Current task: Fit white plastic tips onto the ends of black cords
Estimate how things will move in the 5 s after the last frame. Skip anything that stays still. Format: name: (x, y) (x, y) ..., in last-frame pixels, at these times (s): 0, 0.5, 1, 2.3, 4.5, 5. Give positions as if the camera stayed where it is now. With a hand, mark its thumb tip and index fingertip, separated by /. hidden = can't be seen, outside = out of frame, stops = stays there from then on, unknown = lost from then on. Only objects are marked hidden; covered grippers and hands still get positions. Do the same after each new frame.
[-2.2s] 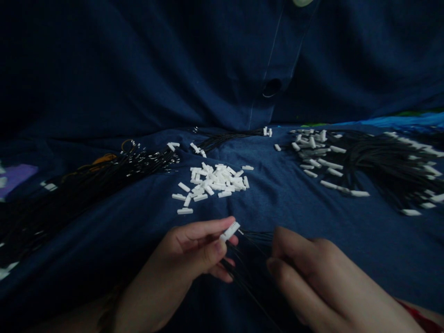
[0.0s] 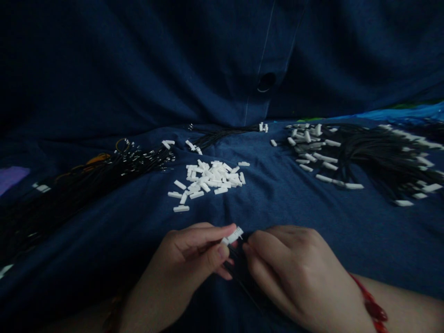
white plastic tip: (233, 236) (230, 230) (233, 238) (226, 236) (230, 249) (210, 212)
white plastic tip: hidden hidden hidden (285, 144) hidden (203, 237)
bunch of black cords: (243, 276) (243, 270) (245, 277) (272, 247) (276, 245) (256, 227)
left hand: (230, 242)/(238, 226) (224, 236)/(232, 223) (233, 245)/(240, 227) (233, 240)/(235, 233) (231, 262)/(238, 269) (214, 217)/(221, 218)
right hand: (249, 253)/(254, 267) (250, 248)/(254, 264) (249, 249)/(254, 265) (296, 158)/(296, 171) (260, 293)/(249, 305) unknown

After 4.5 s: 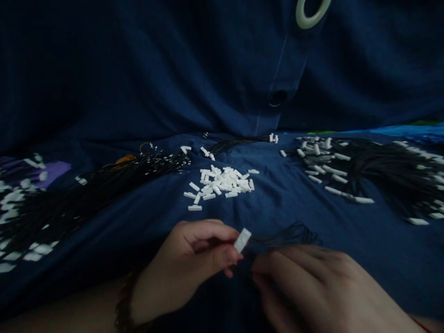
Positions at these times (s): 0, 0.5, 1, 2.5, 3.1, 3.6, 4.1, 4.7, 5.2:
white plastic tip: (243, 240) (225, 209) (233, 220) (235, 225) (237, 226) (238, 227) (238, 228) (228, 216) (227, 216)
white plastic tip: hidden (218, 230) (223, 240) (227, 246) (227, 247) (228, 249) (228, 251) (221, 235) (220, 236)
bunch of black cords: (283, 240) (266, 225) (264, 235) (256, 237) (260, 230) (265, 226) (264, 225) (257, 232) (260, 226)
left hand: (243, 250)/(249, 256) (228, 214)/(233, 215) (232, 226)/(238, 224) (234, 233)/(241, 233) (238, 231)/(242, 227) (239, 233)/(244, 229) (240, 234)/(246, 231) (228, 221)/(234, 223) (229, 221)/(232, 224)

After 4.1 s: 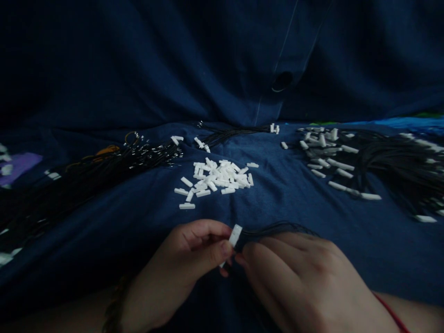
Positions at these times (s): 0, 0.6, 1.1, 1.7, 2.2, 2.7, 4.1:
white plastic tip: (236, 234) (224, 219) (223, 219) (228, 226) (220, 213) (221, 214) (229, 225)
white plastic tip: (223, 263) (216, 243) (214, 244) (217, 252) (213, 238) (213, 236) (220, 251)
bunch of black cords: (267, 231) (259, 240) (262, 232) (262, 228) (263, 228) (255, 231) (257, 223)
left hand: (238, 241)/(245, 237) (224, 225)/(230, 228) (226, 226)/(228, 229) (231, 234)/(233, 232) (224, 220)/(228, 221) (221, 219)/(226, 225) (230, 231)/(237, 236)
right hand: (248, 266)/(251, 282) (280, 263)/(264, 244) (264, 277)/(267, 291) (262, 265)/(244, 273) unknown

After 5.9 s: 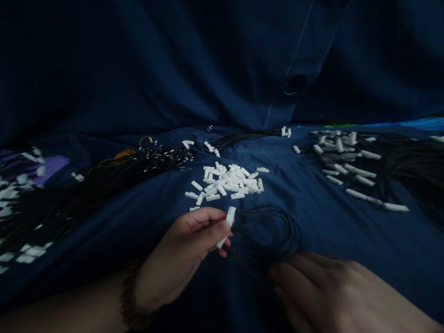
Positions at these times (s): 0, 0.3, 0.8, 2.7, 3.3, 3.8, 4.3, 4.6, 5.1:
white plastic tip: (230, 216) (233, 220) (234, 222) (242, 248) (246, 252) (246, 252) (247, 254) (249, 255) (250, 256)
white plastic tip: (221, 242) (223, 246) (224, 248) (235, 278) (238, 287) (238, 285) (239, 287) (239, 291) (240, 292)
bunch of black cords: (269, 235) (267, 233) (269, 236) (292, 274) (283, 259) (284, 260) (286, 260) (286, 258) (284, 256)
left hand: (233, 222)/(236, 227) (236, 227)/(238, 229) (236, 229)/(238, 231) (243, 255)/(248, 259) (246, 264)/(252, 270) (246, 264)/(252, 267) (250, 263)/(256, 266) (252, 266)/(258, 267) (252, 263)/(259, 271)
right hand: (291, 286)/(282, 302) (278, 272)/(264, 284) (284, 274)/(275, 300) unknown

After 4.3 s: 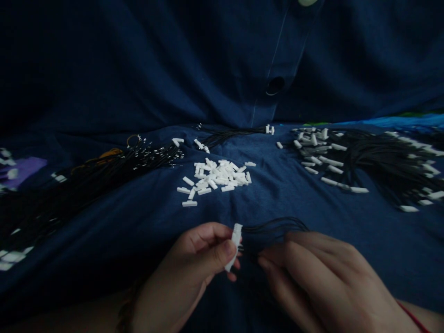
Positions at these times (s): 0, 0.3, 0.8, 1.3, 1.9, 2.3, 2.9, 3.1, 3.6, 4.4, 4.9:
white plastic tip: (237, 234) (238, 236) (240, 236) (228, 218) (228, 220) (228, 218) (228, 222) (233, 227) stops
white plastic tip: (230, 263) (231, 266) (231, 267) (222, 245) (221, 247) (221, 245) (222, 248) (225, 257) stops
left hand: (239, 241)/(245, 243) (241, 244)/(246, 244) (242, 241)/(247, 248) (231, 225)/(235, 229) (232, 227)/(235, 230) (230, 225)/(235, 228) (229, 227)/(234, 232) (233, 234)/(238, 240) (236, 237)/(240, 241) (238, 237)/(242, 243) (236, 235)/(241, 239)
right hand: (275, 262)/(273, 282) (265, 262)/(267, 279) (260, 260)/(263, 279) (318, 278)/(288, 278) (290, 272)/(272, 285) unknown

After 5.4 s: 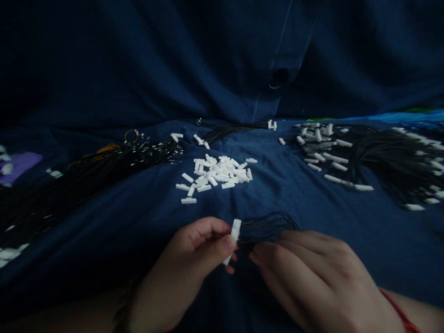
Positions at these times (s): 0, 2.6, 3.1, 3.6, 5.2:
white plastic tip: (236, 228) (225, 214) (227, 217) (228, 220) (224, 211)
white plastic tip: (228, 259) (220, 239) (221, 242) (223, 247) (220, 237)
left hand: (238, 235)/(244, 240) (227, 220)/(233, 228) (227, 224)/(234, 229) (229, 228)/(235, 231) (226, 219)/(230, 226)
right hand: (264, 262)/(262, 273) (296, 248)/(283, 233) (278, 251)/(269, 260) (275, 251)/(269, 261) (272, 286)/(263, 279)

